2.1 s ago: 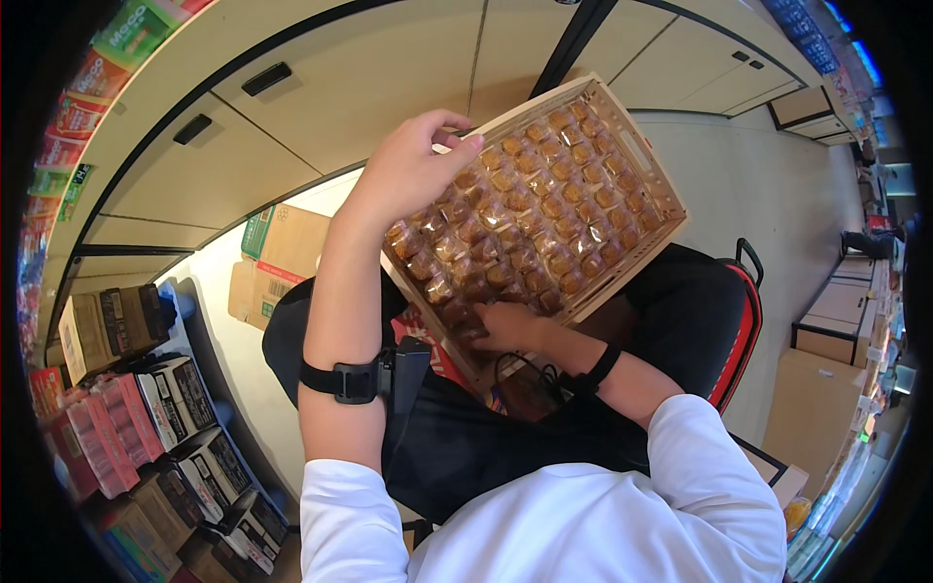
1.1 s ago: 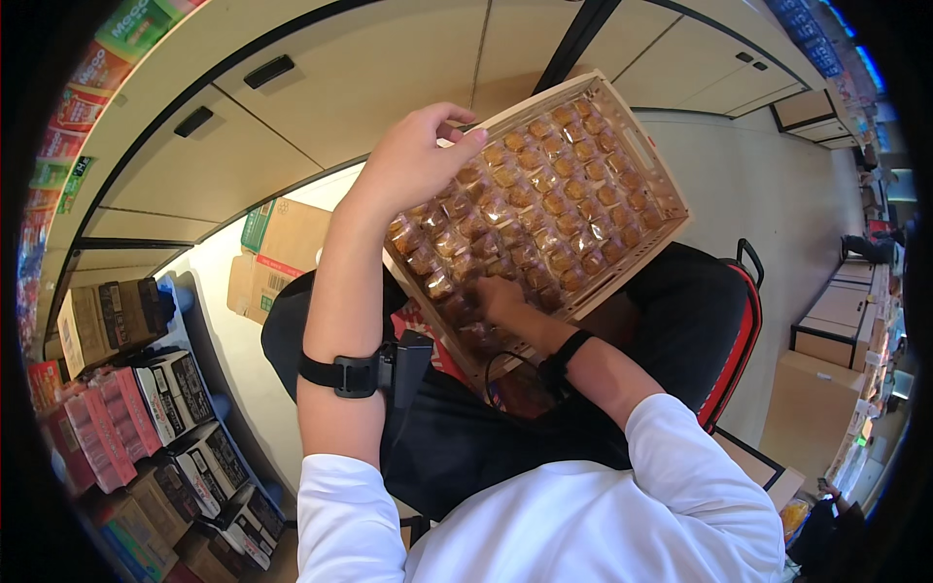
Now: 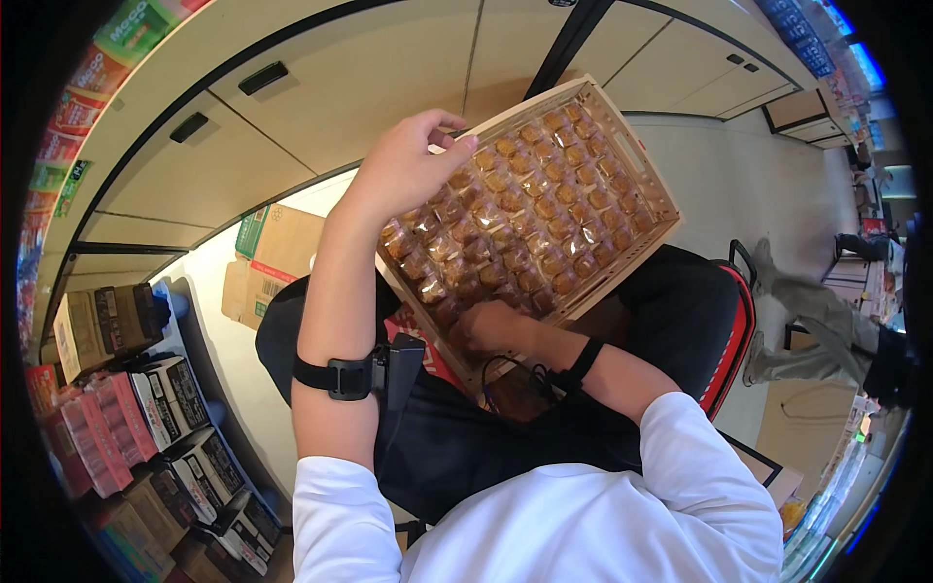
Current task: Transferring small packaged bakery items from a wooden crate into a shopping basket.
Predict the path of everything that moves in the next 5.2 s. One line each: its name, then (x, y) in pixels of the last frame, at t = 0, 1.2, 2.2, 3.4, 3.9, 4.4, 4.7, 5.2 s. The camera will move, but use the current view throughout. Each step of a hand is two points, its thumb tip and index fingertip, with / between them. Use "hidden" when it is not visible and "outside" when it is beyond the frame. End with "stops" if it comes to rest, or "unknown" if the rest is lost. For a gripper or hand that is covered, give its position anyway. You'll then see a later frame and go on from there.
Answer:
wrapped small cake: (459, 329) (497, 317) hidden hidden hidden hidden hidden hidden
wrapped small cake: hidden hidden (657, 349) (511, 314) (483, 349) (463, 325) (453, 320) (444, 334)
left hand: (476, 144)/(456, 128) (461, 167)/(446, 157) (417, 208)/(383, 184) (427, 120)/(420, 119) (425, 114)/(419, 114) (397, 121)/(402, 114) (406, 116)/(408, 111) (387, 133)/(392, 126)
right hand: (467, 339)/(471, 323) (675, 152)/(656, 152) (657, 346)/(659, 350) (522, 307)/(505, 287) (491, 347)/(489, 329) (453, 336)/(448, 324) (453, 332)/(452, 319) (446, 343)/(447, 329)

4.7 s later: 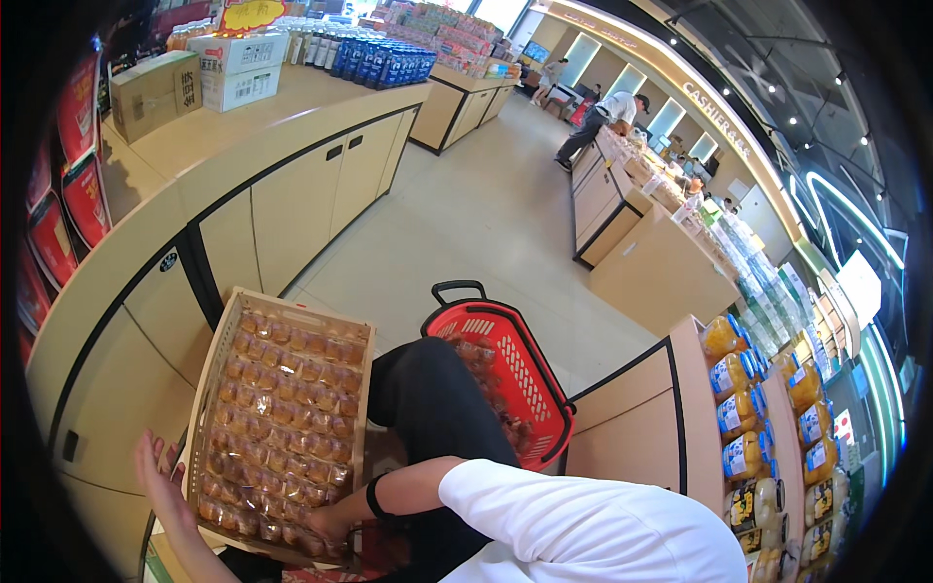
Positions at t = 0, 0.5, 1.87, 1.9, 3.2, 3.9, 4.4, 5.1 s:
wrapped small cake: (309, 539) (316, 552) (333, 552) (333, 552) hidden hidden hidden hidden
left hand: (141, 440)/(145, 430) (142, 458)/(146, 446) (154, 426)/(164, 423) (153, 433)/(164, 430) (301, 470)/(283, 456) (201, 438)/(206, 434) (211, 442)/(206, 439) (231, 439)/(226, 434)
right hand: (320, 546)/(311, 538) (325, 556)/(316, 547) (307, 521)/(312, 515) (294, 518)/(303, 513) (467, 418)/(490, 408) (476, 408)/(501, 408) (478, 404)/(503, 401) (461, 412)/(486, 395)

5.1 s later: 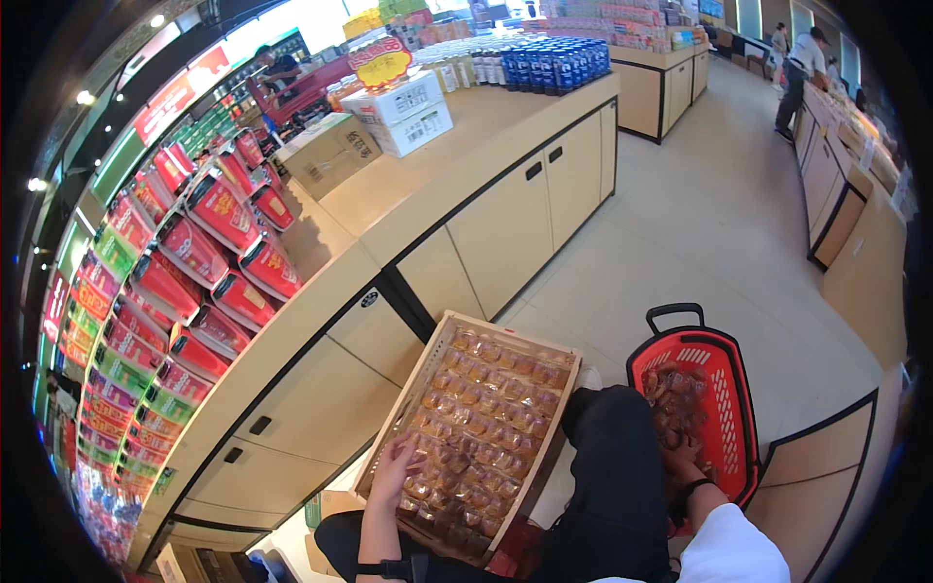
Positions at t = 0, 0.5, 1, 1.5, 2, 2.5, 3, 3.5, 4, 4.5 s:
wrapped small cake: hidden hidden hidden (705, 374) (424, 404) (400, 403) (419, 405) (428, 459) (400, 459) (407, 461)
wrapped small cake: hidden hidden hidden hidden (423, 425) (394, 443) (340, 441) (325, 438) stops
left hand: (410, 444)/(410, 437) (415, 444)/(415, 435) (414, 440)/(415, 436) (410, 439)/(416, 435) (397, 409)/(428, 416) (375, 411)/(395, 410) (317, 422)/(333, 417) (299, 423)/(315, 416) stops
right hand: (655, 446)/(688, 429) (669, 445)/(682, 438) (679, 451)/(685, 446) (705, 361)/(709, 352) (424, 412)/(425, 399) (404, 413)/(395, 394) (421, 420)/(417, 367) (414, 455)/(426, 456) (393, 437)/(396, 456) (410, 469)/(409, 454)

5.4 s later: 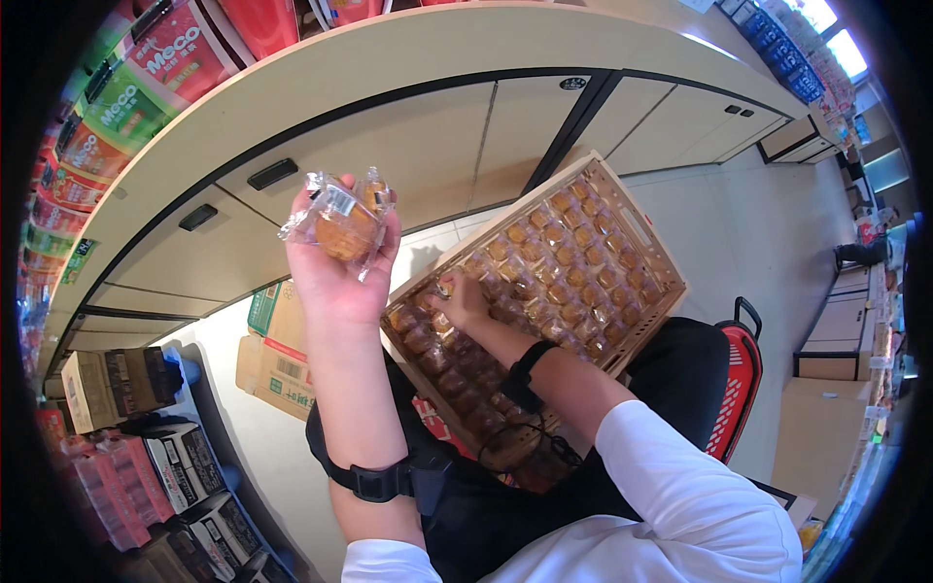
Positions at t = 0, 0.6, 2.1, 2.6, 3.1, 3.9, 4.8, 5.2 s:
wrapped small cake: (375, 195) (531, 245) (450, 326) (447, 328) (459, 320) hidden hidden hidden
wrapped small cake: (343, 230) (480, 254) (402, 220) (396, 218) (427, 215) (548, 282) (460, 339) (455, 334)
wrapped small cake: hidden hidden (443, 215) (439, 209) (463, 206) (500, 236) (463, 200) (463, 201)
left hand: (307, 191)/(345, 179) (462, 193)/(502, 205) (382, 199)/(415, 189) (376, 196)/(410, 185) (400, 192)/(431, 185) (524, 226)/(512, 225) (433, 167)/(445, 175) (433, 166)/(445, 178)
right hand: (430, 296)/(445, 280) (568, 205)/(519, 215) (444, 343)/(444, 316) (441, 326)/(457, 316) (451, 291)/(473, 278) (578, 225)/(535, 246) (455, 337)/(465, 333) (453, 333)/(465, 315)

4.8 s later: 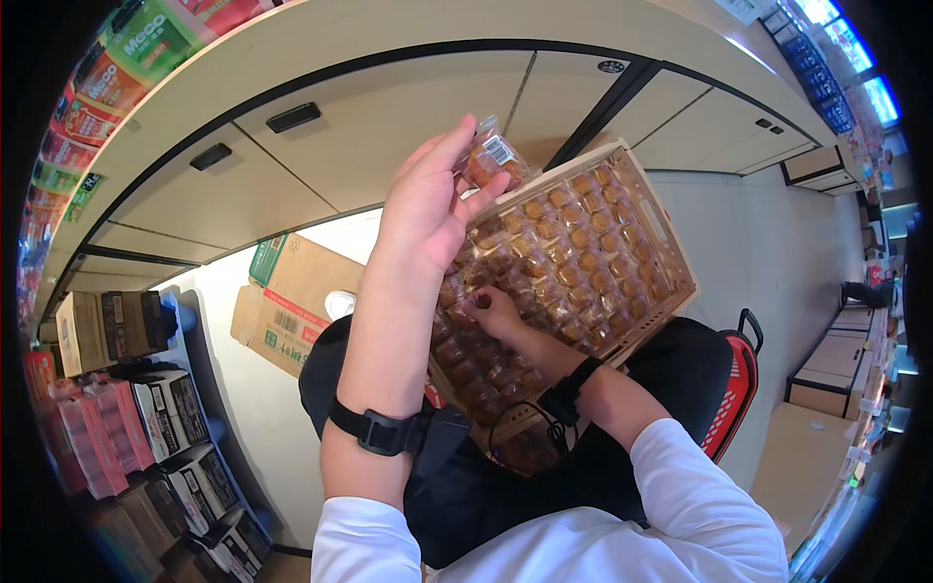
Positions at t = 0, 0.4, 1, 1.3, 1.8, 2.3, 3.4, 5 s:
wrapped small cake: (493, 160) (492, 161) (484, 155) (479, 153) (471, 149) (471, 148) (463, 148) (496, 170)
left hand: (466, 123)/(477, 133) (467, 121)/(476, 136) (458, 117)/(471, 126) (453, 115)/(463, 124) (437, 112)/(453, 119) (440, 110)/(454, 116) (435, 110)/(449, 121) (492, 129)/(497, 137)
right hand: (460, 306)/(471, 303) (458, 301)/(473, 285) (438, 299)/(434, 266) (428, 300)/(426, 267) (454, 279)/(471, 268) (456, 257)/(459, 260) (439, 299)/(447, 287) (538, 196)/(497, 198)

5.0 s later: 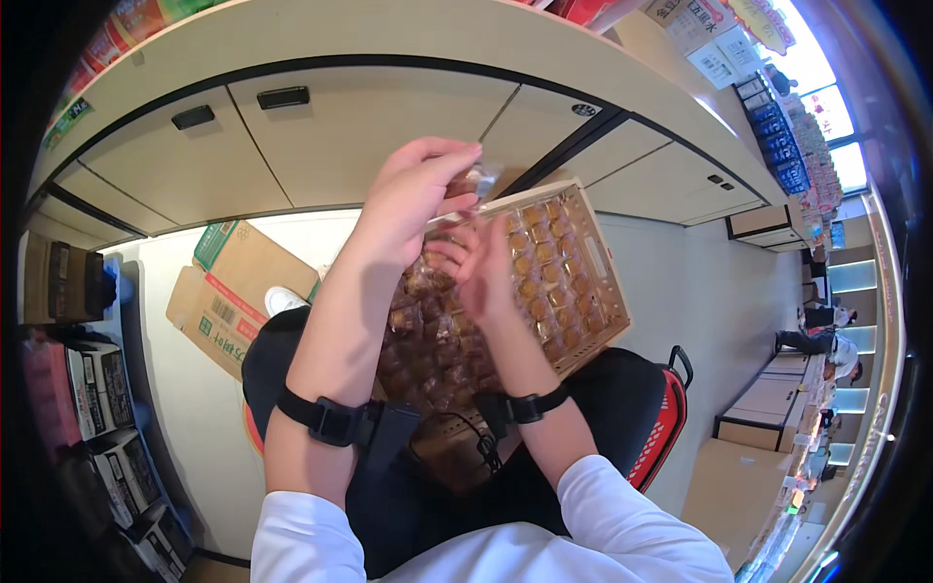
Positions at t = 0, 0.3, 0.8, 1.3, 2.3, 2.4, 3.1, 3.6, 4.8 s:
wrapped small cake: (466, 184) (477, 252) (425, 341) (420, 332) hidden hidden hidden hidden hidden
left hand: (472, 145)/(472, 155) (523, 183)/(526, 193) (434, 125)/(444, 134) (434, 125)/(441, 132) (438, 127)/(442, 134) (439, 126)/(444, 134) (440, 127)/(444, 136) (437, 129)/(443, 138) (430, 120)/(435, 128)
right hand: (495, 216)/(454, 214) (501, 222)/(464, 222) (413, 349)/(418, 344) (411, 337)/(430, 325) (371, 318)/(377, 289) (369, 317)/(376, 288) (360, 323)/(376, 281) (350, 315)/(355, 281) (345, 306)/(348, 304)

